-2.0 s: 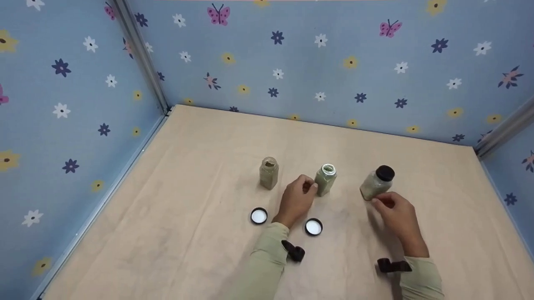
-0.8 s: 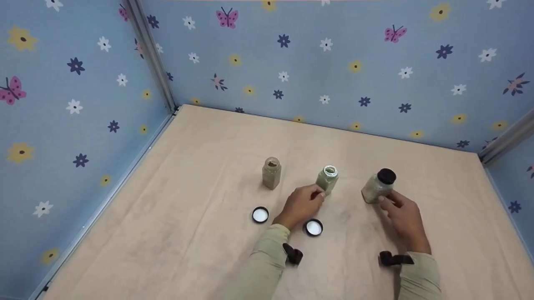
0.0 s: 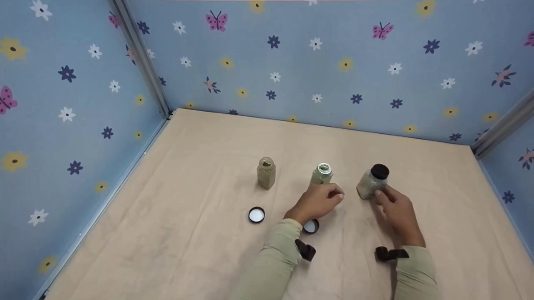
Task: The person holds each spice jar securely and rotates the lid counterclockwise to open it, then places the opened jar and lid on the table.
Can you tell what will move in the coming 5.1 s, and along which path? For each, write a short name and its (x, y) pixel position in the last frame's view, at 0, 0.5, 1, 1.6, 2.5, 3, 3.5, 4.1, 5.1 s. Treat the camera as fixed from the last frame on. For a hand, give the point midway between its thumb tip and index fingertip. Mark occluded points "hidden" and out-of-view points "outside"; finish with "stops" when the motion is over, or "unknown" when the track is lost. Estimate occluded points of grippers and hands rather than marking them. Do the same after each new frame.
left hand: (337, 192) (348, 193) (357, 185) (361, 179) (368, 163) stops

